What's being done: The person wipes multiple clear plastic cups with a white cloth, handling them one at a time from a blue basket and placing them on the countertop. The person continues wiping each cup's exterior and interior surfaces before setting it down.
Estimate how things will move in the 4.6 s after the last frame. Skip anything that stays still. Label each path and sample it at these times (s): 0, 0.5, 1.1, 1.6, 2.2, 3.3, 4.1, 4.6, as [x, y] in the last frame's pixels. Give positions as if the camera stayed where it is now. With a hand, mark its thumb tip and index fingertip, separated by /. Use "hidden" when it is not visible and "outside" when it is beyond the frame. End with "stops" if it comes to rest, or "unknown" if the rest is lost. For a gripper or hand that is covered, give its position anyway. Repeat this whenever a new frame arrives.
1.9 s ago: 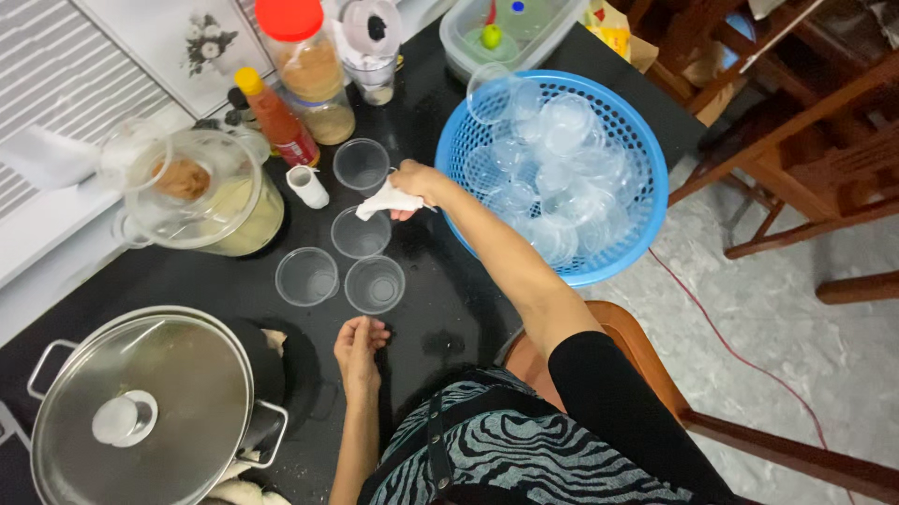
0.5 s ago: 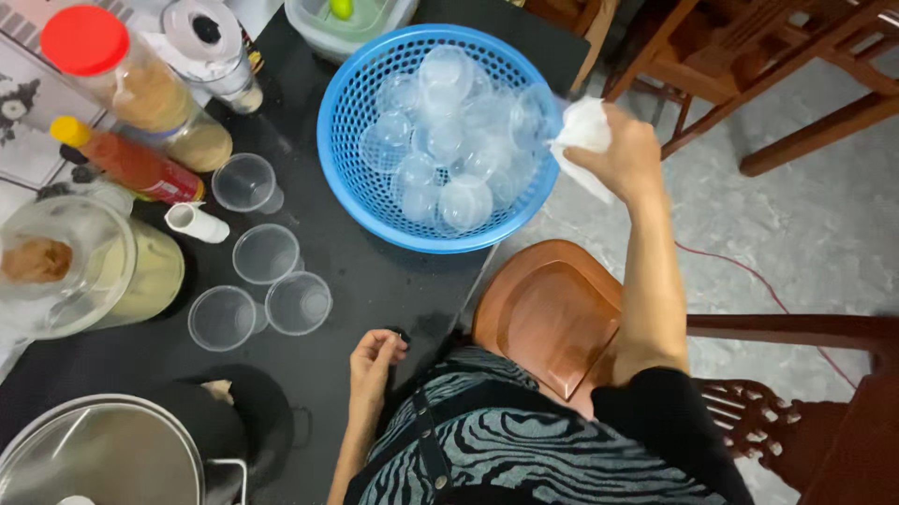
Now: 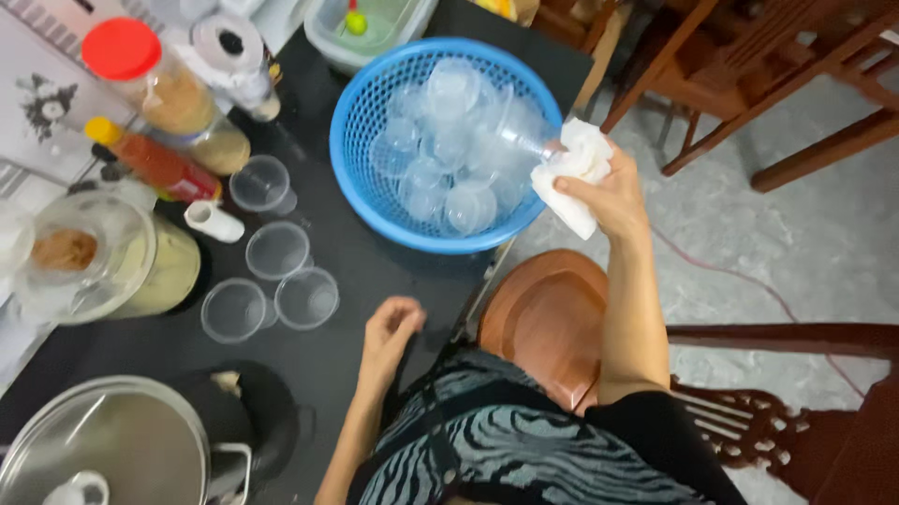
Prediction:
white cloth: [572, 174] [469, 248] [409, 257] [418, 286] [431, 303] [320, 363] [256, 481] [278, 495]
clear plastic cup: [517, 129] [381, 249] [406, 261] [417, 271] [433, 279] [339, 335] [292, 428] [292, 442]
left hand: [417, 316]/[417, 309] [427, 274]/[366, 227] [433, 286]/[373, 241] [436, 303]/[400, 242] [439, 313]/[423, 253] [289, 358]/[284, 333] [280, 485]/[242, 463] outside/[257, 469]
right hand: [554, 189]/[563, 144] [464, 254]/[463, 220] [420, 274]/[422, 225] [454, 295]/[411, 285] [444, 329]/[423, 315] [366, 390]/[308, 361] [308, 487]/[260, 496] [309, 493]/[268, 495]

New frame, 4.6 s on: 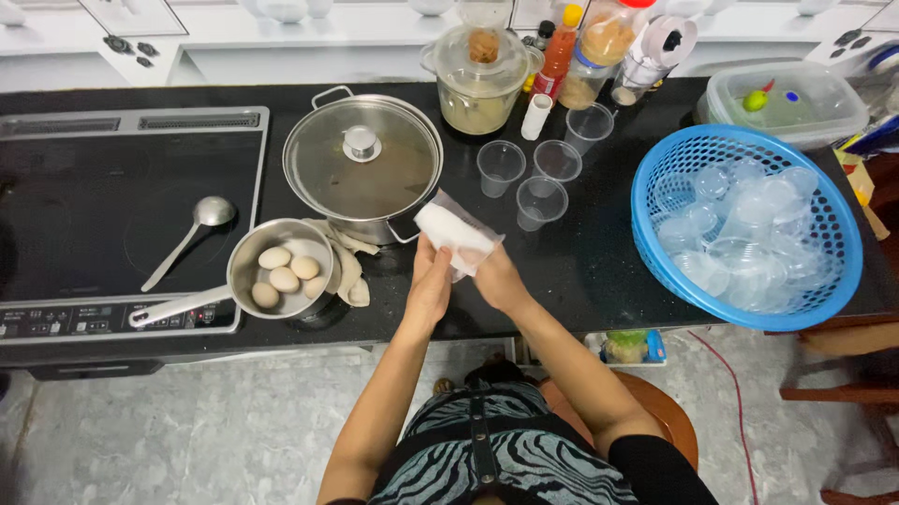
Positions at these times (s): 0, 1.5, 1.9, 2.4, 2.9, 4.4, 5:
white cloth: [451, 233] [499, 242] [533, 260] [524, 263] [521, 242] [510, 199] [499, 191]
clear plastic cup: [459, 233] [498, 222] [498, 220] [488, 216] [493, 198] [494, 154] [488, 152]
left hand: [444, 243]/[443, 217] [493, 228]/[501, 212] [506, 234]/[498, 205] [505, 239]/[482, 201] [516, 229]/[491, 188] [501, 190]/[468, 144] [476, 175]/[466, 140]
right hand: [462, 251]/[447, 227] [502, 279]/[498, 252] [566, 278]/[542, 252] [547, 283]/[528, 261] [528, 253]/[526, 234] [525, 198]/[511, 183] [507, 204]/[506, 180]

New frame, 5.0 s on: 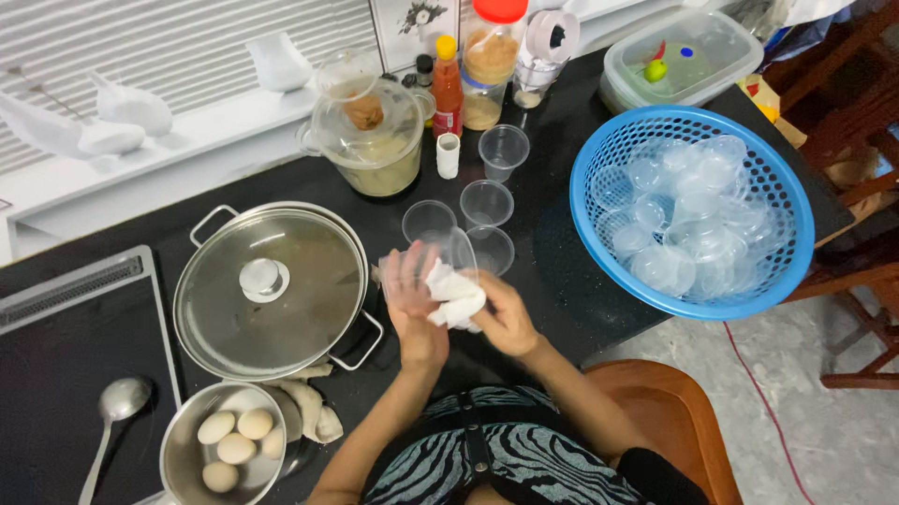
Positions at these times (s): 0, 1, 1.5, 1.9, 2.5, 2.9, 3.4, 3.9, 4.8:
white cloth: [455, 296] [508, 251] [508, 338] [532, 262] [444, 193] [443, 199] [471, 188] [541, 232] [562, 212]
clear plastic cup: [428, 271] [419, 259] [476, 292] [504, 201] [434, 170] [430, 176] [444, 183] stops
clear plastic cup: [486, 203] [486, 203] [486, 203] [486, 203] [486, 203] [486, 203] [486, 203] [493, 195] [506, 179]
clear plastic cup: [489, 251] [489, 251] [489, 251] [489, 251] [489, 251] [489, 251] [489, 251] [489, 251] [486, 231]
left hand: [425, 307]/[397, 250] [404, 286]/[377, 237] [437, 303]/[471, 293] [440, 298]/[458, 291] [420, 292]/[426, 284] [421, 294]/[427, 286] [425, 294]/[431, 287] [481, 291]/[478, 271] [481, 259]/[483, 253]
right hand: [470, 306]/[458, 280] [532, 250]/[522, 237] [503, 341]/[506, 322] [524, 265]/[533, 247] [451, 192]/[446, 188] [450, 203]/[441, 196] [478, 197]/[468, 173] [545, 237]/[555, 214] [517, 215]/[516, 210]

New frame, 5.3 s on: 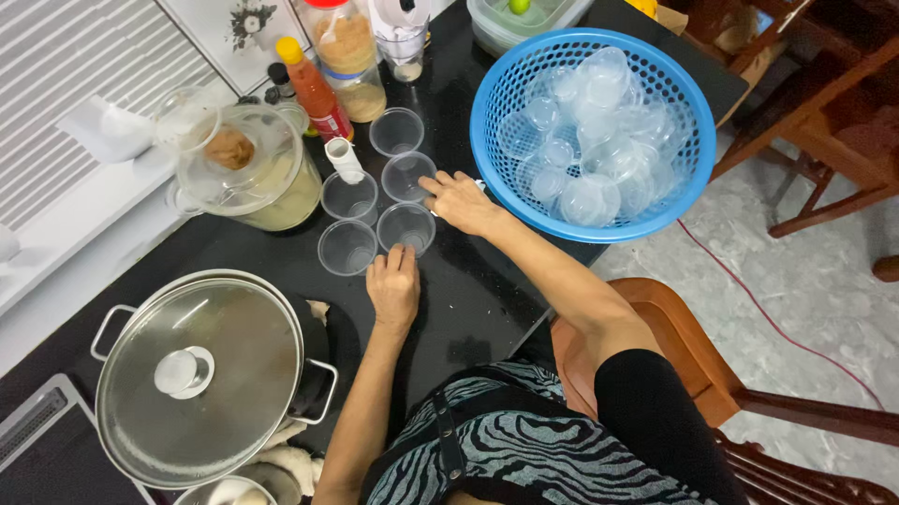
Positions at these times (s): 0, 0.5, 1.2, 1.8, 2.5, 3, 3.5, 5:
white cloth: [478, 187] [455, 223] [511, 279] [613, 280] [614, 280] [636, 236] [528, 264] [435, 258]
clear plastic cup: hidden hidden [539, 181] [538, 170] [508, 145] [509, 194] [482, 237] [454, 266]
left hand: [412, 261]/[409, 245] [433, 264]/[418, 242] [492, 277]/[495, 268] [546, 204]/[526, 162] [493, 174]/[470, 130] [474, 224]/[469, 187] [429, 247]/[449, 225] [393, 243]/[422, 229]
right hand: [441, 209]/[434, 203] [461, 222]/[449, 192] [524, 282]/[520, 255] [633, 283]/[639, 263] [631, 279]/[637, 259] [649, 245]/[666, 219] [523, 261]/[559, 240] [448, 298]/[421, 270]

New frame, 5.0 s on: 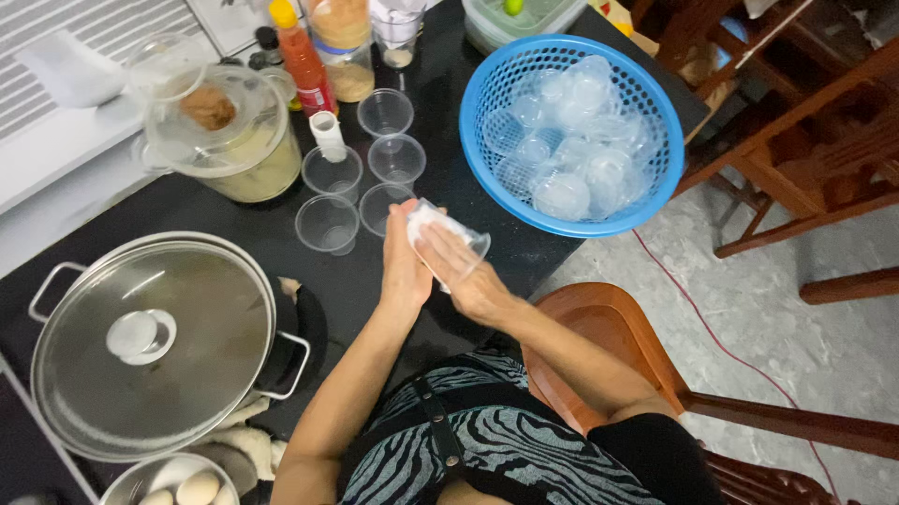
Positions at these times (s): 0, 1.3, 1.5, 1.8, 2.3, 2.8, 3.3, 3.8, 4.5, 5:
white cloth: [433, 230] [403, 215] [402, 249] [416, 254] [392, 228] [413, 234] [426, 282] [438, 279] [464, 225] [466, 245]
clear plastic cup: [449, 241] [431, 238] [424, 246] [419, 236] [416, 230] [428, 240] [381, 223] [404, 232] [408, 224] [419, 240]
left hand: [391, 212]/[419, 202] [367, 218]/[406, 196] [365, 218]/[399, 201] [355, 223]/[400, 195] [385, 232]/[396, 215] [397, 242]/[400, 214] [341, 221]/[361, 192] [383, 226]/[395, 199] [398, 229]/[394, 198] [406, 229]/[397, 210]
right hand: [441, 272]/[419, 240] [419, 258]/[394, 233] [414, 280]/[394, 245] [425, 258]/[409, 231] [403, 253]/[393, 221] [431, 241]/[419, 225] [459, 298]/[414, 283] [441, 289]/[421, 259] [448, 226]/[446, 219] [452, 234]/[457, 220]

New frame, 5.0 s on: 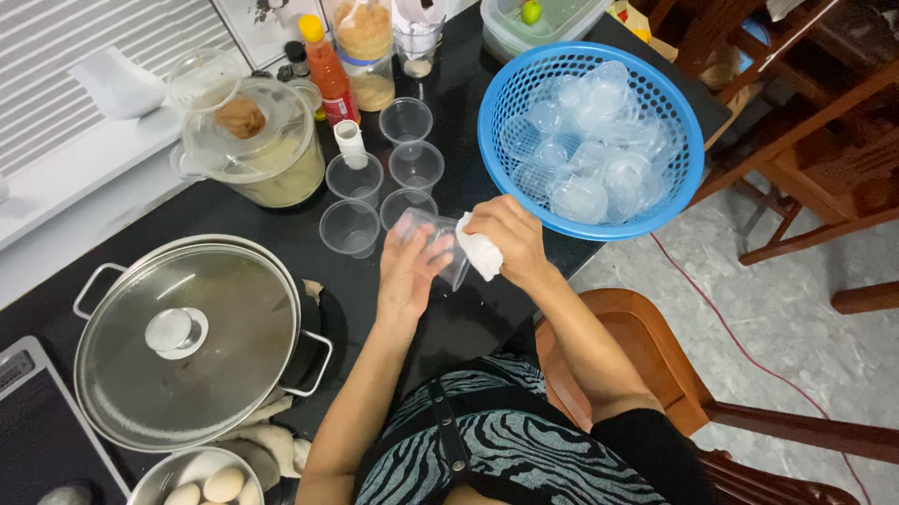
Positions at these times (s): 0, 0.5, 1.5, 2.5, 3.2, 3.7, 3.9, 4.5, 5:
white cloth: [479, 248] [488, 241] [438, 271] [427, 277] [443, 268] [449, 266] [479, 241] [587, 178] [659, 191]
clear plastic cup: [433, 244] [439, 245] [396, 282] [365, 282] stops
clear plastic cup: hidden hidden hidden hidden hidden hidden hidden [621, 167] [639, 135]
left hand: [419, 234]/[411, 215] [424, 236]/[414, 201] [403, 317]/[393, 308] [357, 307]/[364, 315] [348, 313]/[358, 321] [334, 322]/[357, 328] [361, 328]/[382, 342] [404, 334]/[421, 332] [452, 322]/[455, 312]
right hand: [465, 237]/[470, 224] [471, 244]/[472, 237] [425, 274]/[437, 265] [417, 278]/[419, 275] [433, 269]/[435, 267] [441, 265]/[441, 261] [474, 250]/[475, 234] [585, 197]/[603, 176] [641, 184]/[659, 176]

